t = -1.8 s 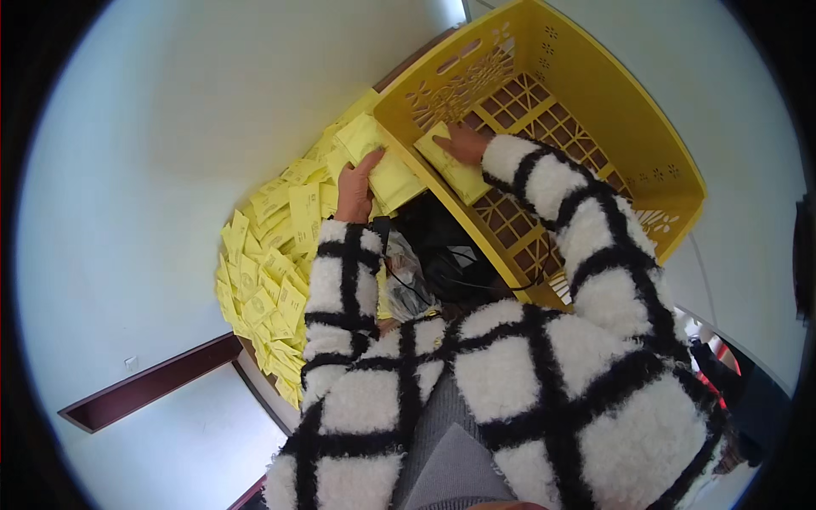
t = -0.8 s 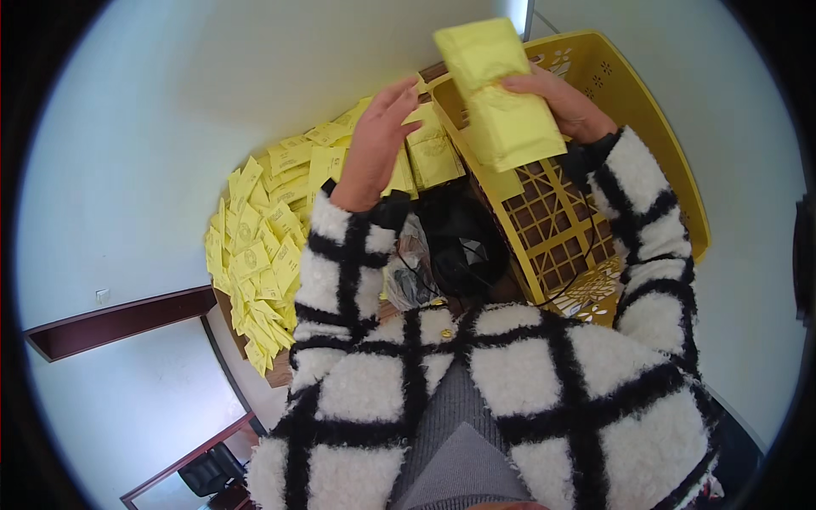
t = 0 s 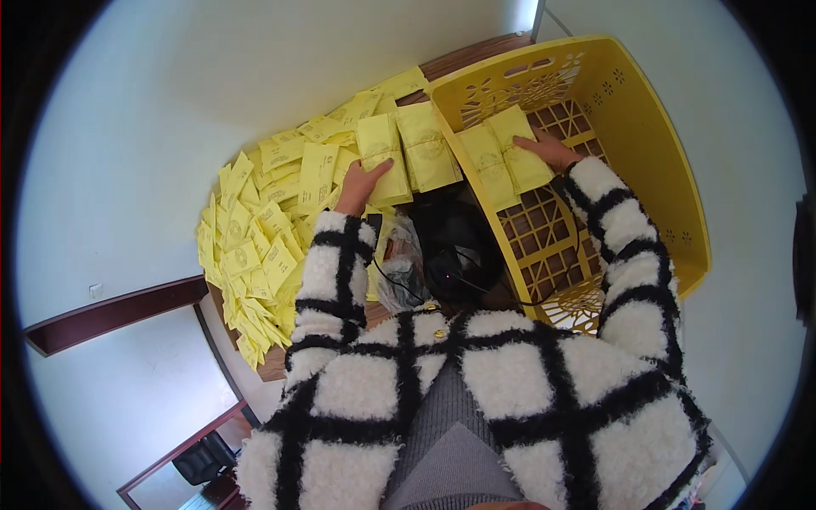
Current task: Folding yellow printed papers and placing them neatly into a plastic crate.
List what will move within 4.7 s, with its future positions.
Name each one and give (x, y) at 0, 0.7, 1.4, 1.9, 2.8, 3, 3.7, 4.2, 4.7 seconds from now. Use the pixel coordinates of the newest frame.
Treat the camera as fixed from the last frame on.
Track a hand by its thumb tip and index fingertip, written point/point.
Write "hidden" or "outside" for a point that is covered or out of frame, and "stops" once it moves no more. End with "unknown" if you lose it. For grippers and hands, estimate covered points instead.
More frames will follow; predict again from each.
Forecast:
banded bundle of yellow papers: (384, 159) (373, 160) (397, 123) (552, 120) (539, 123) (540, 129) stops
banded bundle of yellow papers: (427, 145) (427, 145) (427, 145) (427, 145) (418, 129) (401, 140) (405, 174) (573, 98) (569, 108)
left hand: (390, 161)/(376, 160) (383, 158)/(382, 157) (375, 127)/(388, 107) (381, 153)/(377, 152) (427, 130)/(423, 133) (407, 138)/(410, 138) (400, 165)/(401, 124) (377, 177)/(372, 173) (390, 164)/(367, 160)
right hand: (514, 138)/(515, 133) (501, 134)/(506, 129) (391, 113)/(403, 83) (550, 111)/(550, 96) (533, 111)/(539, 96) (532, 111)/(539, 101) (411, 137)/(421, 86) (567, 93)/(584, 56) (561, 105)/(571, 79)

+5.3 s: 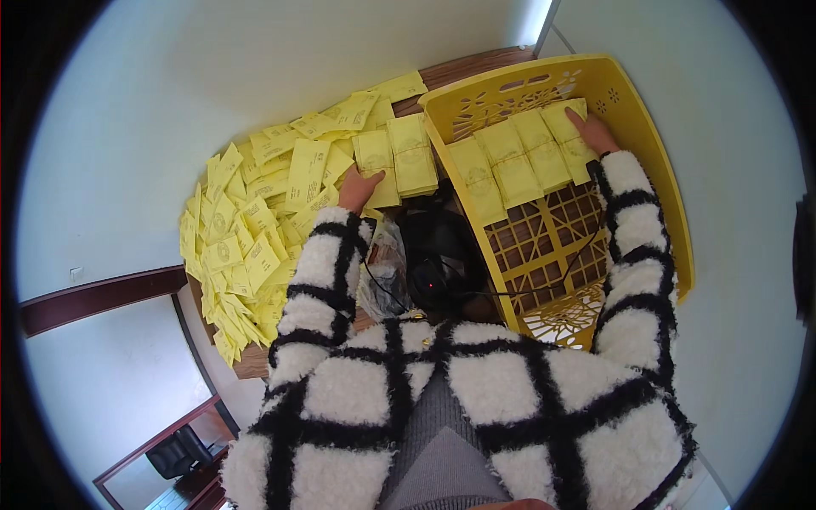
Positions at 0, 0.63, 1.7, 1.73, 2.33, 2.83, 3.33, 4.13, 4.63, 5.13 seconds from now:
banded bundle of yellow papers: (376, 166) (376, 166) (376, 166) (376, 166) (376, 166) (372, 170) (351, 167) (516, 181) (551, 258) (515, 252)
left hand: (383, 173)/(369, 164) (383, 165)/(371, 157) (381, 168)/(373, 158) (380, 169)/(372, 159) (376, 168)/(369, 160) (371, 162)/(370, 159) (345, 167)/(352, 161) (408, 240)/(447, 205) (389, 211)/(403, 203) (401, 209)/(410, 206)
right hand: (566, 110)/(574, 110) (560, 113)/(571, 105) (579, 213)/(575, 209) (576, 207)/(573, 203) (568, 199)/(573, 201) (545, 210)/(557, 207) (513, 203)/(529, 209) (518, 239)/(497, 176) (553, 277)/(540, 264) (525, 255)/(514, 251)

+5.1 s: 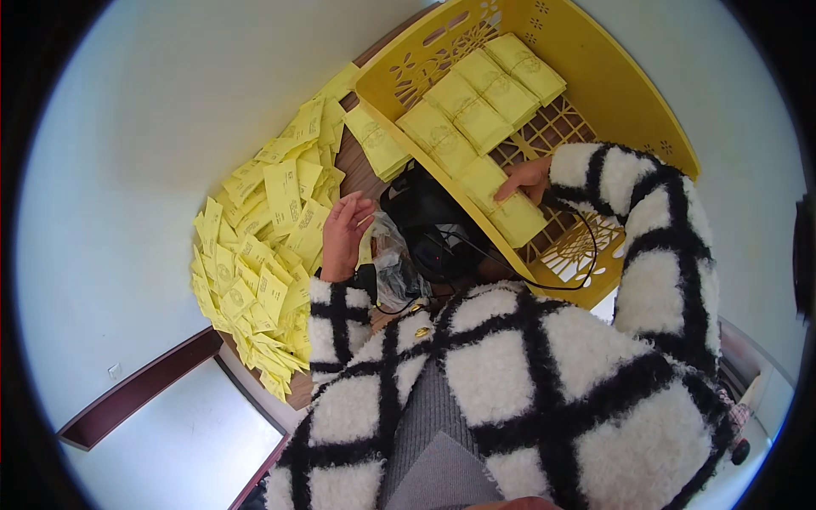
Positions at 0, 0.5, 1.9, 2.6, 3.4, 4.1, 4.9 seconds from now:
banded bundle of yellow papers: (376, 142) (376, 142) (348, 140) (357, 138) (553, 184) (531, 184) (518, 200)
left hand: (350, 200)/(360, 194) (356, 200)/(366, 195) (319, 147)/(329, 146) (257, 240)/(301, 187) (322, 238)/(338, 220) (311, 280)/(322, 267) (297, 327)/(304, 318)
right hand: (499, 200)/(491, 201) (478, 189)/(495, 191) (436, 197)/(468, 202) (269, 240)/(271, 171) (541, 194)/(545, 194) (510, 191)/(506, 177) (478, 220)/(492, 219)

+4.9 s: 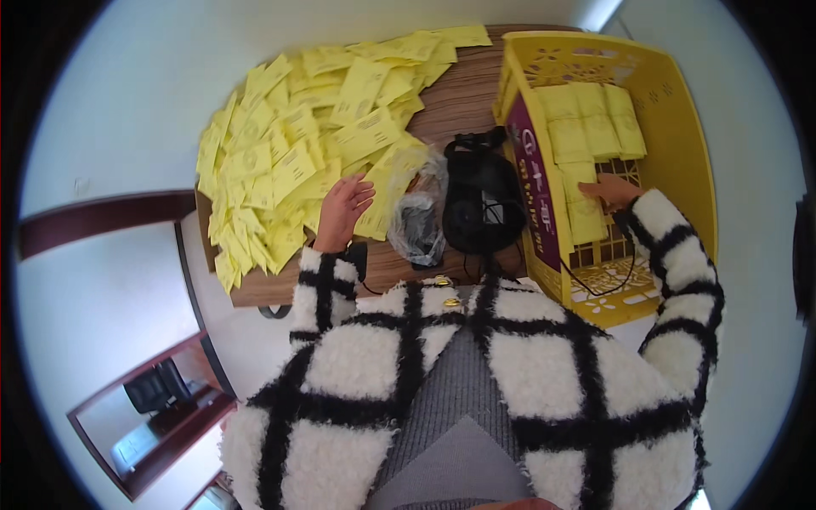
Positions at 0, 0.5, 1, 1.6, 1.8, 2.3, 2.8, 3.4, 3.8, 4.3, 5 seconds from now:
red plastic stool: hidden (383, 339) (383, 339) (383, 339) (383, 339) (383, 339) (328, 334) (345, 336) (330, 324) (297, 330) (249, 342)
left hand: (353, 179)/(363, 177) (288, 256)/(297, 250) (285, 342)/(292, 335) (306, 381)/(311, 375) (292, 363)/(298, 356) (263, 320)/(269, 320) (303, 324)/(306, 325) (338, 324)/(337, 320) (333, 318)/(333, 315) (296, 324)/(299, 321) (253, 326)/(259, 329)
right hand: (580, 183)/(583, 192) (511, 140)/(536, 146) (370, 258)/(377, 243) (389, 308)/(390, 292) (372, 305)/(373, 288) (273, 272)/(275, 264) (302, 274)/(303, 267) (308, 274)/(308, 264) (301, 270)/(302, 260) (281, 293)/(282, 283) (284, 298)/(287, 290)

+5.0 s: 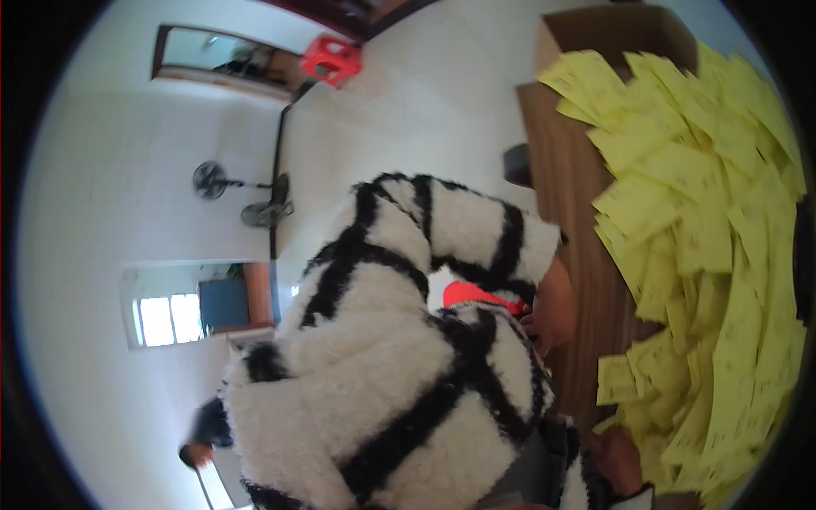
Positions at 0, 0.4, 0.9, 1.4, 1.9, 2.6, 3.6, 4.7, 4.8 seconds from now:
black waist bag: (599, 495) (599, 495) (599, 495) (599, 495) (599, 495) (599, 495) (599, 495) outside outside
left hand: (531, 356)/(521, 342) (640, 371)/(653, 371) (618, 361)/(636, 366) (648, 391)/(665, 394) (680, 370)/(692, 368) (674, 409)/(683, 405) (682, 407)/(690, 404) (685, 415)/(692, 412) (685, 415)/(692, 412)
right hand: (585, 445)/(597, 445) (577, 459)/(589, 463) (595, 452)/(605, 457) (609, 422)/(617, 428) (542, 422)/(551, 418) (580, 378)/(602, 376) unknown

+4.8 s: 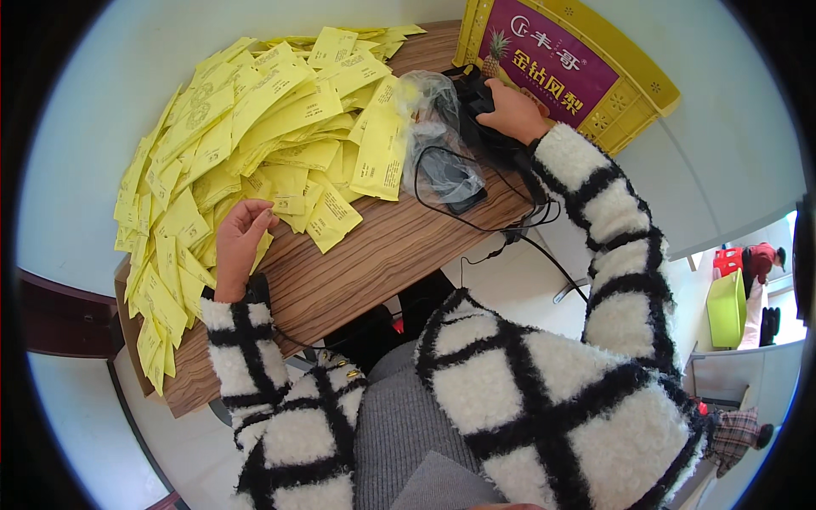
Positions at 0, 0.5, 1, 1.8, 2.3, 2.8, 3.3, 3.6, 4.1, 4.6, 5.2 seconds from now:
black waist bag: (491, 121) (492, 131) (510, 133) (493, 130) stops
yellow printed paper: hidden hidden hidden hidden hidden hidden (194, 308) (219, 326) (257, 312) (268, 264) (270, 291)
left hand: (267, 213)/(270, 207) (277, 222)/(280, 215) (291, 217)/(292, 207) (244, 225)/(242, 219) (251, 226)/(243, 213) (246, 273)/(224, 248) (228, 283)/(224, 283) (279, 296)/(273, 296) (248, 341)/(228, 293) (263, 295)/(248, 247) (262, 312)/(243, 295)
right hand: (482, 115)/(493, 92) (480, 117)/(493, 94) (463, 79)/(475, 75) (284, 192)/(294, 185) (311, 147)/(314, 148) (286, 163)/(293, 162) (258, 200)/(268, 194) (252, 219)/(260, 213) (290, 285)/(274, 266) (284, 222)/(276, 218) (266, 248)/(276, 246)

